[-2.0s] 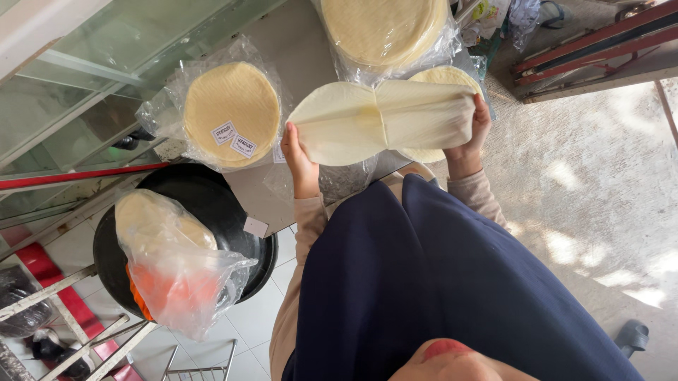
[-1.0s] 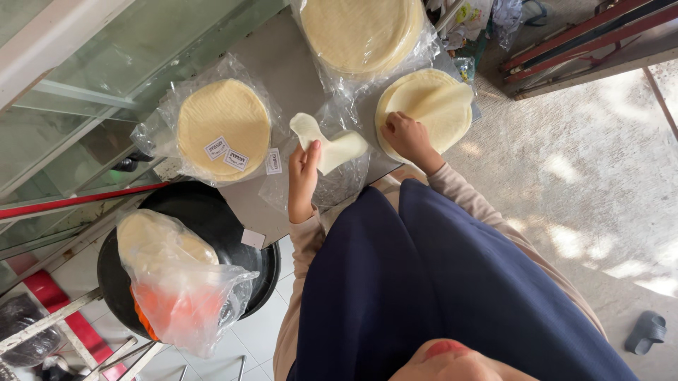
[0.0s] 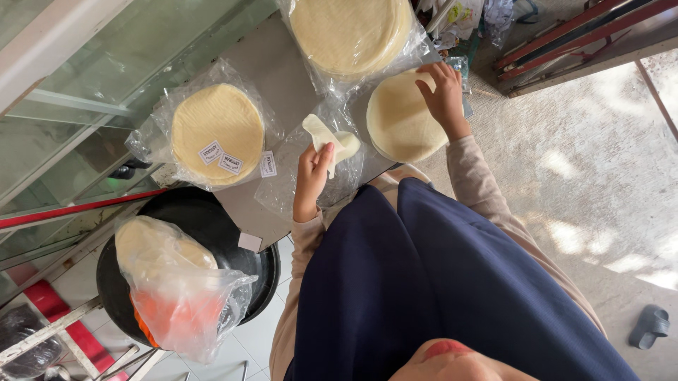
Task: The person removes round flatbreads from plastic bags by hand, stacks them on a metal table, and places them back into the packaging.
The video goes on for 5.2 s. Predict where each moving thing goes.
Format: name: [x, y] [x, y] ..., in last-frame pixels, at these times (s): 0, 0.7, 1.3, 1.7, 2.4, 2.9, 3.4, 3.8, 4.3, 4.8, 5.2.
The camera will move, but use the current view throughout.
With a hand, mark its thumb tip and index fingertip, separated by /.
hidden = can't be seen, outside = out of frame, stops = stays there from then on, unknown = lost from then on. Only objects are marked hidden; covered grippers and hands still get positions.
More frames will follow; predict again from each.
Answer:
thin round flatbread: [332, 141] [395, 135] [409, 116] [409, 115] [411, 114] hidden hidden hidden hidden hidden hidden
thin round flatbread: [409, 116] [433, 92] hidden hidden hidden hidden hidden hidden hidden hidden hidden
small stack of round flatbreads: [409, 119] [409, 119] [409, 119] [409, 119] [409, 119] [432, 114] [435, 112] [430, 109] [434, 104] [406, 97] [403, 111]
left hand: [330, 146]/[337, 146] [369, 138]/[365, 139] [370, 123]/[362, 115] [372, 120]/[365, 121] [376, 124]/[368, 124] [381, 130]/[366, 129] [394, 132]/[383, 127] [380, 126]/[366, 117] [391, 123]/[379, 115] [402, 116]/[397, 113] [348, 116]/[330, 118]
right hand: [419, 84]/[422, 73] [416, 128]/[414, 124] [439, 96]/[449, 82] [445, 96]/[453, 82] [441, 99]/[450, 95] [433, 99]/[454, 83] [432, 99]/[446, 93] [434, 99]/[450, 91] [435, 103]/[446, 89] [403, 146]/[412, 104] [417, 118]/[424, 110]

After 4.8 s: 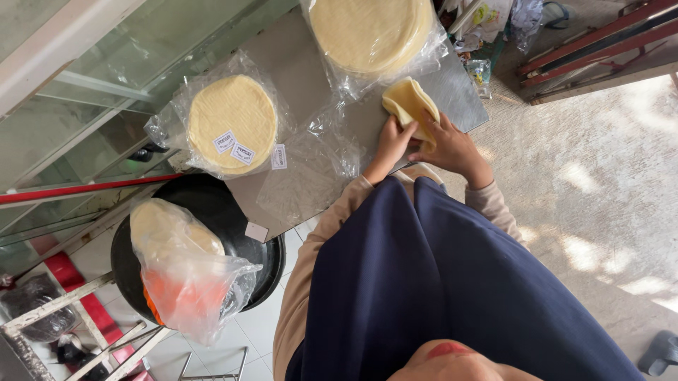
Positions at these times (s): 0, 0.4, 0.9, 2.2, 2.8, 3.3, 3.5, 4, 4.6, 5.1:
small stack of round flatbreads: [412, 110] [423, 117] [392, 136] [372, 145] [360, 158] [343, 132] [348, 118] [360, 94] [327, 118] [322, 145]
clear plastic bag: [308, 167] [308, 167] [302, 168] [275, 154] [283, 145] [335, 113] [329, 115] [343, 110] [329, 128] [304, 140]
left hand: [414, 122]/[410, 119] [359, 118]/[341, 118] [327, 121]/[325, 118] [315, 177]/[309, 174] [329, 145]/[327, 136] [411, 171]/[409, 169] [378, 161]/[384, 147] [360, 174]/[363, 157] [275, 147]/[245, 146] [248, 147]/[253, 149]
right hand: [412, 152]/[425, 111] [429, 125]/[437, 117] [408, 145]/[405, 129] [385, 151]/[384, 138] [383, 167]/[370, 153] [380, 145]/[366, 134] [372, 135]/[360, 128] [375, 110]/[371, 104] [361, 137]/[346, 121] [356, 146]/[333, 144]

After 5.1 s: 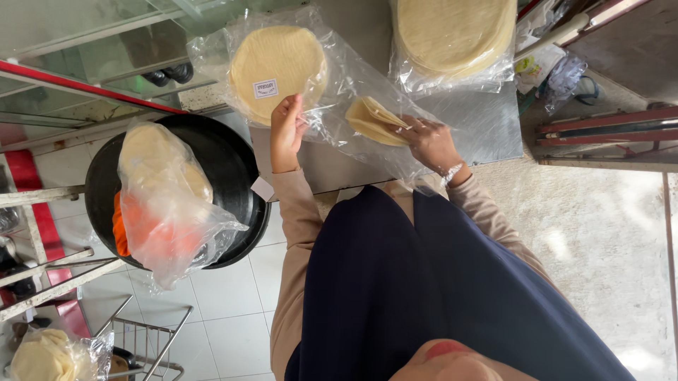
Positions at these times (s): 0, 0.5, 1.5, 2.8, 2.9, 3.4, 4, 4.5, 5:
small stack of round flatbreads: [377, 121] [364, 117] [352, 113] [365, 72] [359, 72] [354, 89] [350, 113] [378, 111] [378, 111]
clear plastic bag: [366, 109] [358, 106] [347, 93] [375, 90] [374, 91] [374, 111] [373, 117] [390, 121] [387, 119]
left hand: [297, 98]/[300, 102] [392, 150]/[383, 126] [433, 163]/[431, 162] [394, 165]/[396, 163] [395, 172]/[396, 171] [396, 194]/[398, 186] [398, 187]/[391, 184] [400, 191]/[389, 184] [420, 190]/[417, 184]
right hand: [408, 133]/[388, 123] [388, 145]/[384, 128] [365, 123]/[370, 106] [377, 98]/[374, 78] [373, 95]/[368, 78] [377, 109]/[367, 88] [366, 114]/[357, 101] [414, 109]/[406, 91] [349, 140]/[332, 122]

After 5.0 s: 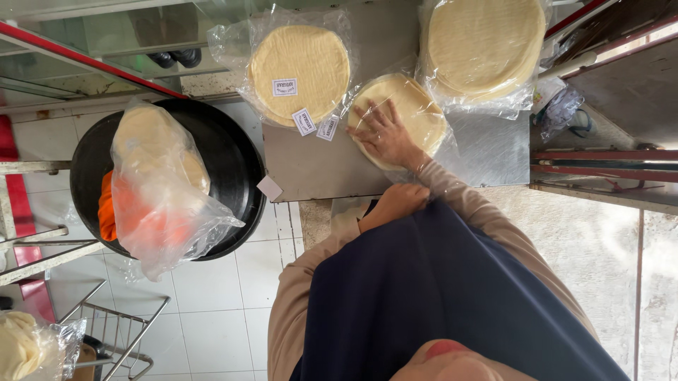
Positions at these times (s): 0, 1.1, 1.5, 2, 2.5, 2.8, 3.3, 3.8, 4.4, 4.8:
small stack of round flatbreads: [397, 121] [392, 134] [392, 134] [390, 133] [387, 131] [397, 132] [484, 48] [484, 35] stops
clear plastic bag: [402, 129] [395, 143] [395, 142] [390, 132] [388, 130] [397, 131] [484, 48] [484, 35] stops
left hand: [426, 203]/[423, 197] [364, 205]/[366, 181] [381, 191]/[382, 187] [358, 159]/[350, 154] [378, 180]/[378, 154] [362, 164]/[363, 152] [448, 11]/[433, 11] [481, 22]/outside stops
right hand: [361, 144]/[348, 125] [456, 212]/[442, 209] [433, 184]/[426, 165] [435, 140]/[433, 126] [425, 163]/[413, 144] [430, 146]/[430, 137] [538, 1]/outside [489, 17]/outside stops

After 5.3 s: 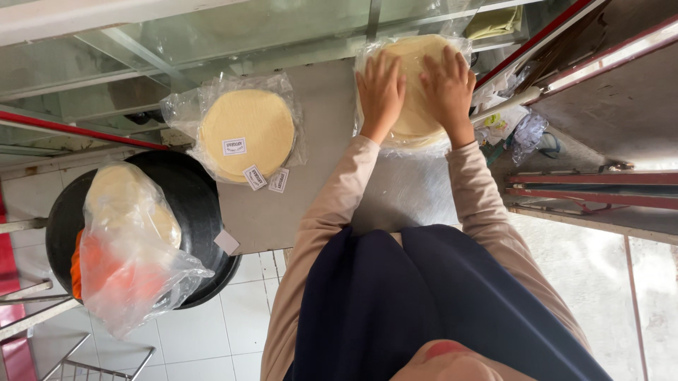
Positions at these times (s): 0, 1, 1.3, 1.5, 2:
left hand: [403, 76]/[397, 55] [402, 59]/[403, 34] [404, 66]/[402, 41] [403, 78]/[396, 49] [404, 78]/[402, 49]
right hand: [424, 77]/[430, 57] [403, 55]/[405, 32] [403, 58]/[412, 28] [405, 71]/[419, 39] [408, 79]/[424, 48]

